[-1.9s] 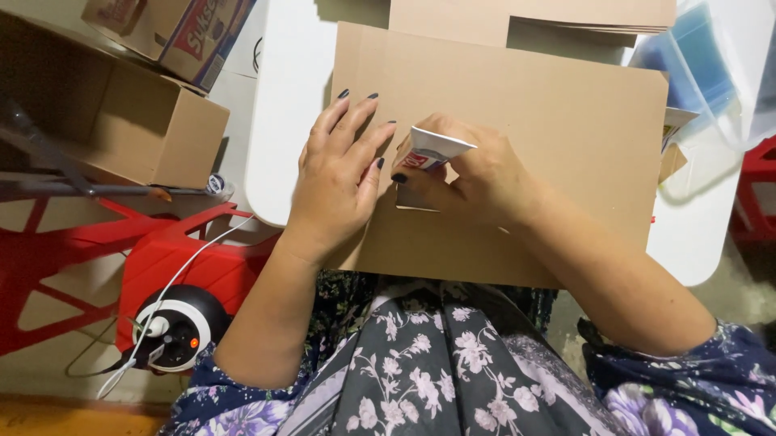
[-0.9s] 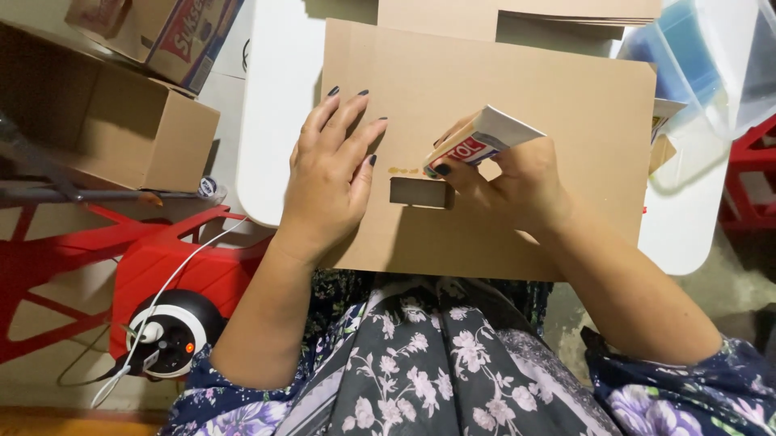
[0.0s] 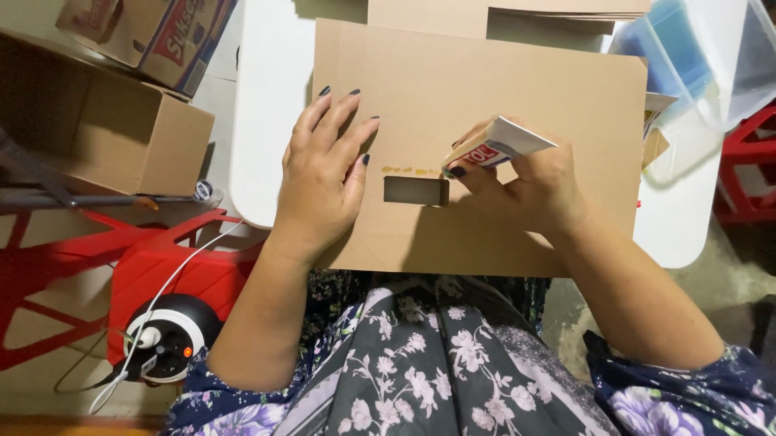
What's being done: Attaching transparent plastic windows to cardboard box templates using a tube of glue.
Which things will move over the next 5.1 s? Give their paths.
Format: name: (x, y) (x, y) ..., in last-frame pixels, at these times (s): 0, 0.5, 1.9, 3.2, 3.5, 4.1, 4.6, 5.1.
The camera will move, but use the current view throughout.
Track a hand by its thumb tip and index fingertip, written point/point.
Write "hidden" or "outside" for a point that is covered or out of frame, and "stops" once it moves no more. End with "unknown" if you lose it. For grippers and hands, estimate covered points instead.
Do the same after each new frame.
glue tube with red nozzle: (491, 147) (509, 156) (498, 198) (425, 195) (415, 183) (413, 150) (418, 138) (410, 162)
right hand: (456, 162)/(459, 156) (478, 170)/(471, 166) (474, 204)/(464, 200) (397, 213)/(383, 205) (386, 203)/(375, 198) (374, 175)/(382, 170) (380, 166)/(386, 160) (375, 190)/(383, 184)

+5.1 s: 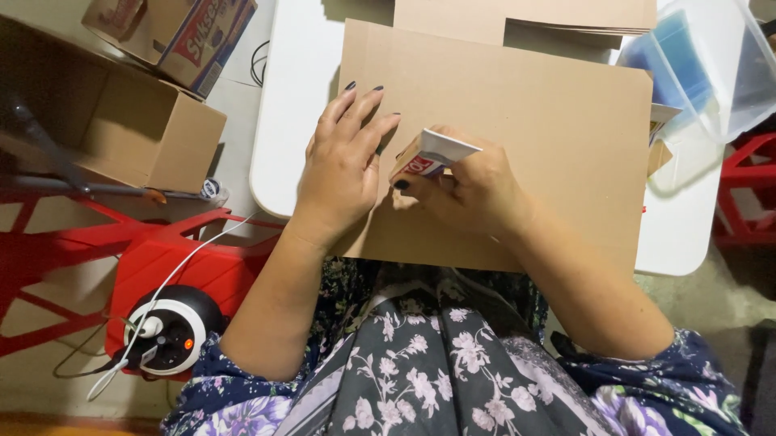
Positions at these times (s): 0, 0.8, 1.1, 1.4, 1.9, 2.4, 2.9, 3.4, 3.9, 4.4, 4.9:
glue tube with red nozzle: (428, 156) (435, 179) (471, 176) (677, 149) (752, 210) (670, 204) stops
transparent plastic window piece: hidden hidden hidden hidden hidden hidden hidden hidden (659, 119) (483, 188) (451, 189)
left hand: (369, 146)/(397, 120) (367, 148)/(398, 120) (366, 149)/(398, 120) (370, 152)/(398, 117) (365, 155)/(397, 121) (364, 156)/(396, 122) (369, 154)/(399, 119) (371, 153)/(400, 118) (432, 164)/(434, 120) (477, 176)/(480, 175) (438, 174)/(440, 174)
right hand: (400, 173)/(407, 168) (403, 193)/(415, 186) (440, 197)/(437, 186) (681, 157)/(664, 142) (707, 209)/(729, 194) (685, 219)/(664, 207) (691, 70)/(719, 59) (722, 62)/(720, 58) (686, 99)/(679, 92) (505, 193)/(512, 160) (654, 106)/(646, 100)

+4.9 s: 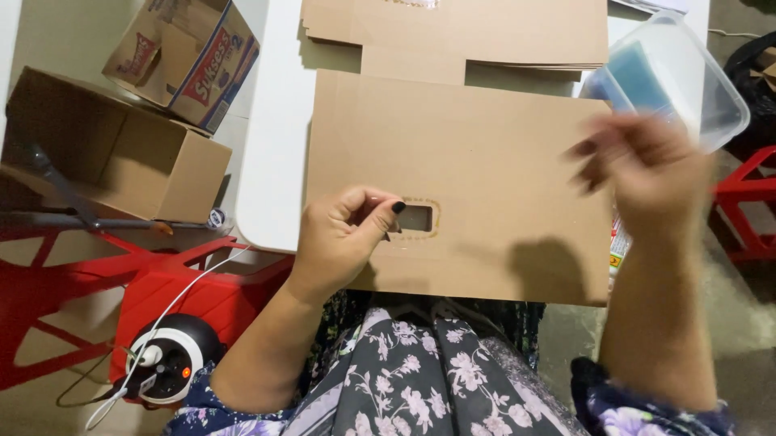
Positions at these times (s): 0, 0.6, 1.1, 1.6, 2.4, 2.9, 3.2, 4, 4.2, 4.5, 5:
transparent plastic window piece: (410, 220) (393, 219) (397, 219) (395, 216) (410, 221) (397, 222) (397, 220) stops
left hand: (396, 207)/(400, 207) (377, 203)/(378, 213) (380, 203)/(381, 213) (373, 202)/(374, 212) (374, 203)/(372, 201) (367, 205)/(358, 208) (367, 203)/(356, 205) (363, 198)/(355, 196) (350, 216)/(362, 197) (364, 232)/(377, 203) (364, 228)/(373, 202)
right hand: (604, 134)/(595, 130) (643, 96)/(666, 83) (661, 87)/(668, 83) (675, 79)/(680, 82) (452, 207)/(449, 190) (436, 212)/(435, 203) (432, 214)/(429, 206) (431, 207)/(430, 198) (440, 200)/(435, 189) (461, 233)/(449, 216) (428, 277)/(434, 229)

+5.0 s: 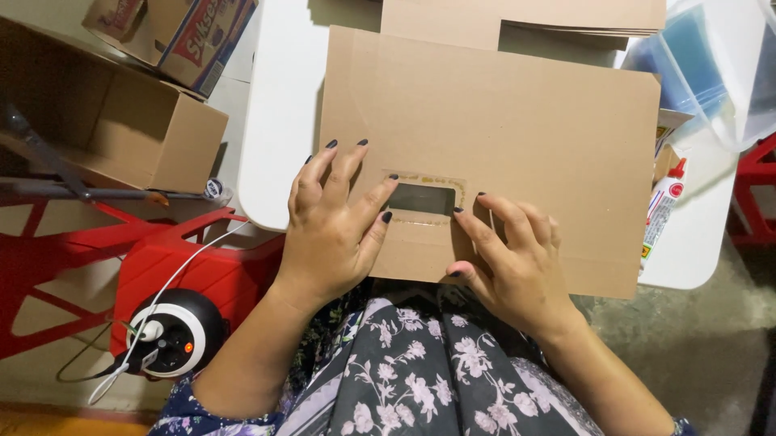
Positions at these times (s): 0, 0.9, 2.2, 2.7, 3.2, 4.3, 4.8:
left hand: (382, 212)/(393, 184) (402, 226)/(401, 187) (405, 221)/(400, 185) (420, 227)/(412, 181) (387, 204)/(386, 184) (406, 214)/(395, 182) (406, 214)/(395, 182)
right hand: (449, 267)/(458, 215) (418, 247)/(431, 186) (452, 247)/(459, 191) (451, 246)/(459, 189) (452, 245)/(460, 187) (464, 259)/(462, 210) (450, 281)/(446, 227)

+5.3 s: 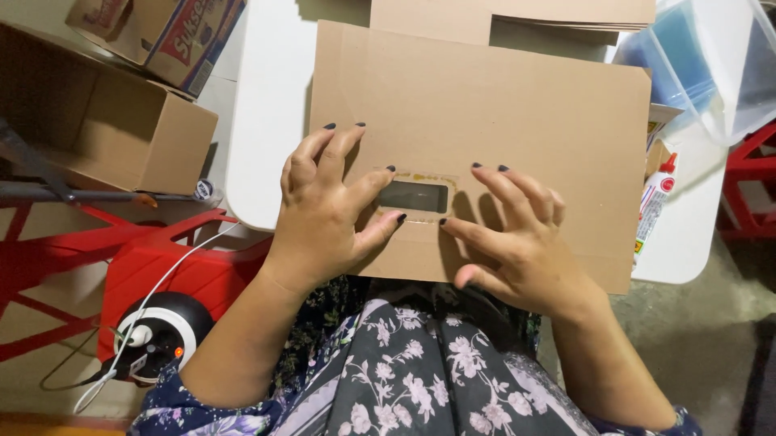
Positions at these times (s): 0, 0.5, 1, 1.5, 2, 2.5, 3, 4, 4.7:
left hand: (398, 213)/(386, 181) (382, 204)/(388, 178) (407, 259)/(406, 225) (374, 250)/(368, 221) (377, 215)/(372, 188) (384, 231)/(369, 210) (369, 206)/(374, 189) (370, 190)/(375, 189) (369, 188)/(373, 191)
right hand: (452, 282)/(445, 226) (453, 282)/(445, 226) (446, 291)/(439, 227) (443, 293)/(438, 228) (445, 293)/(438, 229) (444, 292)/(438, 227) (451, 288)/(443, 218) (418, 248)/(416, 183) (454, 248)/(453, 191)

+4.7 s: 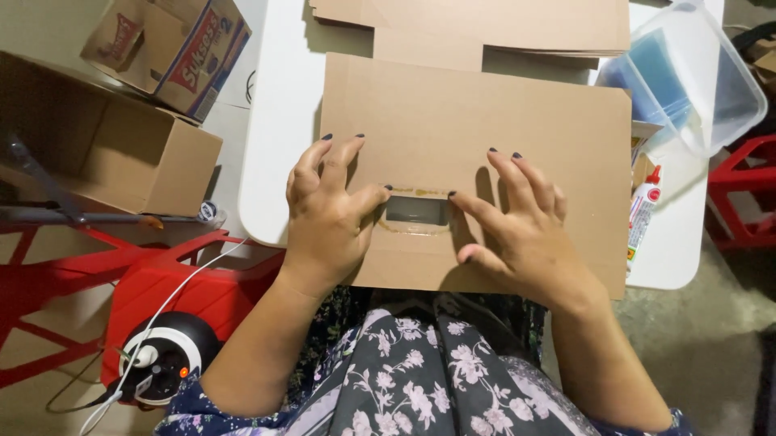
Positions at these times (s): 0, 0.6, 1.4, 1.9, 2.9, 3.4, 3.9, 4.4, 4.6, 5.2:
left hand: (376, 201)/(380, 204) (375, 201)/(382, 203) (386, 214)/(383, 204) (388, 226)/(394, 211) (447, 272)/(460, 241) (440, 285)/(459, 246) (297, 170)/(270, 141) (290, 167)/(260, 134) (292, 166)/(260, 132) (293, 165)/(268, 134)
right hand: (457, 256)/(454, 202) (463, 284)/(456, 232) (416, 291)/(406, 232) (461, 293)/(460, 229) (470, 305)/(479, 224) (490, 292)/(500, 213) (484, 250)/(479, 243) (485, 252)/(482, 244) (486, 251)/(481, 246) (472, 251)/(469, 225)

